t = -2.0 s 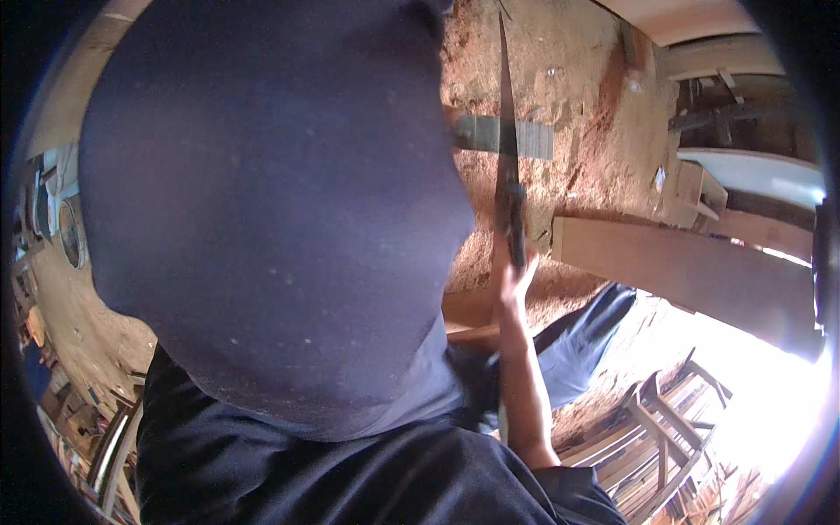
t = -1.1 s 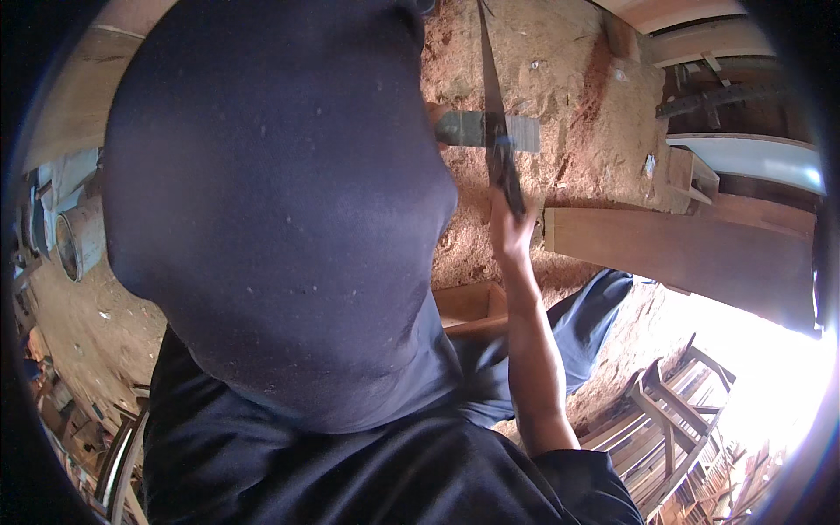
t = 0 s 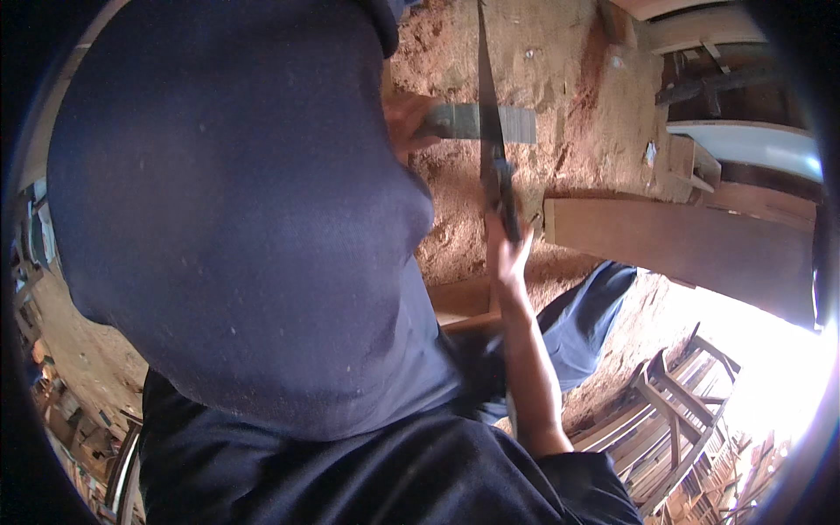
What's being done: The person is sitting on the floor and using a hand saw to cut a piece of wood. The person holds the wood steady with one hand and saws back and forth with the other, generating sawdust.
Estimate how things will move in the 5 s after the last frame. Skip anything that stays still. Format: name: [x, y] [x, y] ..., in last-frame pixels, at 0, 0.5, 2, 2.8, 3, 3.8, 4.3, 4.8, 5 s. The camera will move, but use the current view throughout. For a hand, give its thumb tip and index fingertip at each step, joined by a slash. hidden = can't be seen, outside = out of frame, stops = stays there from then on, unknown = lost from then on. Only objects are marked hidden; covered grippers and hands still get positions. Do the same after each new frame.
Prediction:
hand saw with dark handle: [491, 131] [492, 120] [487, 117] [491, 112] [491, 131] [491, 108] [488, 133] [489, 126] [495, 92]
right hand: [494, 211]/[489, 218] [492, 198]/[491, 212] [492, 199]/[489, 216] [493, 192]/[491, 206] [495, 206]/[491, 216] [493, 191]/[491, 204] [488, 203]/[487, 221] [488, 196]/[486, 207] [499, 169]/[496, 184]

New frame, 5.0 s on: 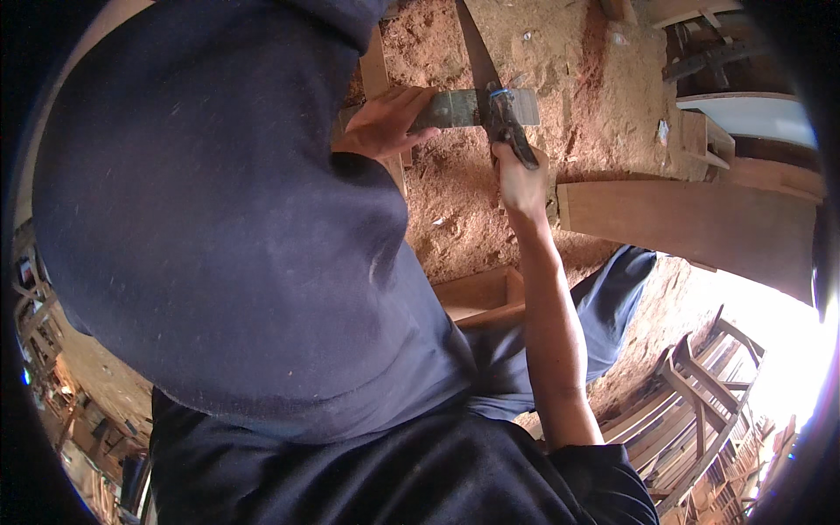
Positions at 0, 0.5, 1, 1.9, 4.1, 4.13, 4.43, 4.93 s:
hand saw with dark handle: [486, 74] [531, 170] [572, 175] [564, 177] [439, 196] [439, 197] [462, 182] [430, 189]
left hand: [436, 132]/[434, 89] [435, 136]/[426, 89] [427, 247]/[448, 226] [428, 237]/[450, 229] outside unknown
right hand: [500, 154]/[497, 169] [532, 270]/[527, 284] [538, 263]/[533, 272] [532, 257]/[529, 269] [476, 304]/[482, 303] [477, 305]/[484, 305] [480, 298]/[487, 299] [461, 298]/[469, 297]

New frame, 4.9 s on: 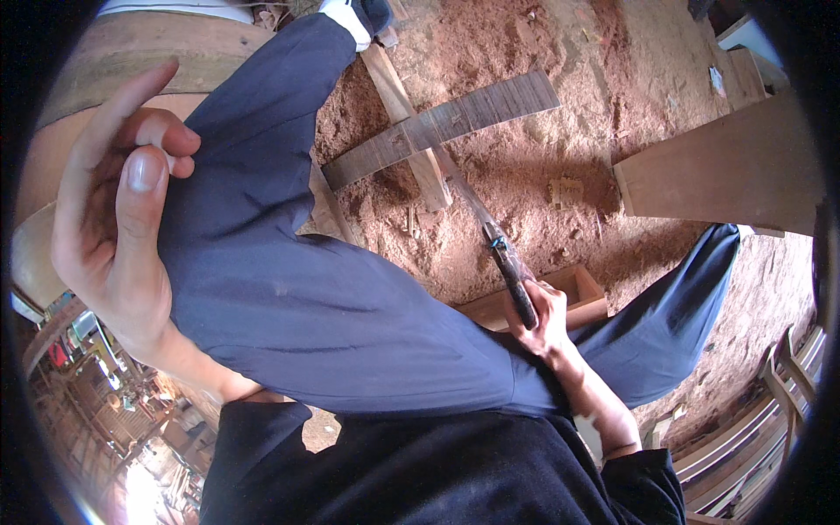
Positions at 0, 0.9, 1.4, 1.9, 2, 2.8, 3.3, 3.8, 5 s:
hand saw with dark handle: [467, 194] [508, 178] [566, 151] [544, 153] [544, 152] [536, 153] [536, 153] [532, 141] [525, 115]
left hand: [143, 150]/[163, 72] [154, 153]/[172, 79] [110, 169]/[121, 86] [134, 179]/[139, 102] [137, 182]/[142, 105] [140, 195]/[149, 106] [137, 202]/[149, 104] unknown
right hand: [510, 302]/[519, 300] [527, 279]/[537, 287] [565, 270]/[566, 268] [556, 256]/[563, 252] [555, 257]/[564, 249] [543, 277]/[547, 246] [551, 277]/[550, 246] [549, 259]/[545, 231] [551, 223]/[540, 201]

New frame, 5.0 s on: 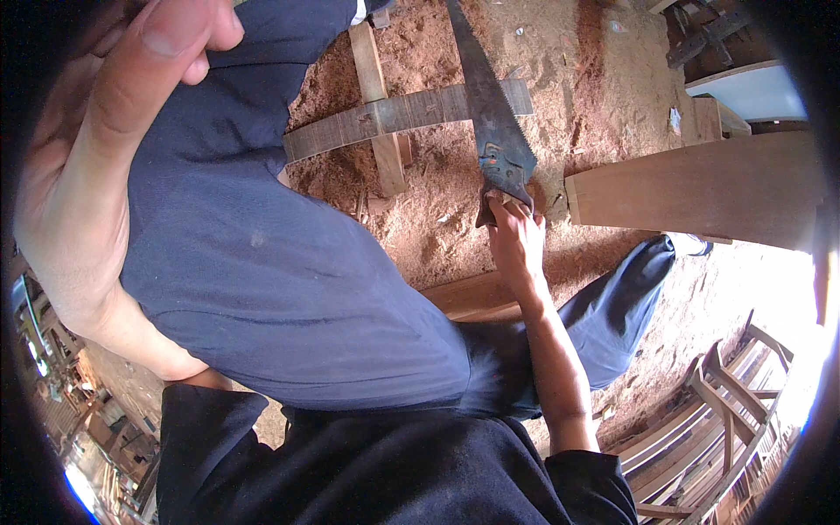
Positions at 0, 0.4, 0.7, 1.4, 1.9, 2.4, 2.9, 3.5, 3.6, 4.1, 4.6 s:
hand saw with dark handle: [493, 118] [491, 118] [490, 121] [494, 128] [497, 135] [496, 142] [494, 142] [506, 148] [514, 152] stops
right hand: [501, 222]/[494, 200] [496, 222]/[490, 204] [491, 230]/[491, 202] [497, 239]/[497, 210] [499, 248]/[499, 219] [497, 252]/[496, 224] [495, 255]/[496, 228] [507, 251]/[508, 245] [516, 252]/[513, 247] [529, 244]/[527, 244] [526, 237]/[522, 234]

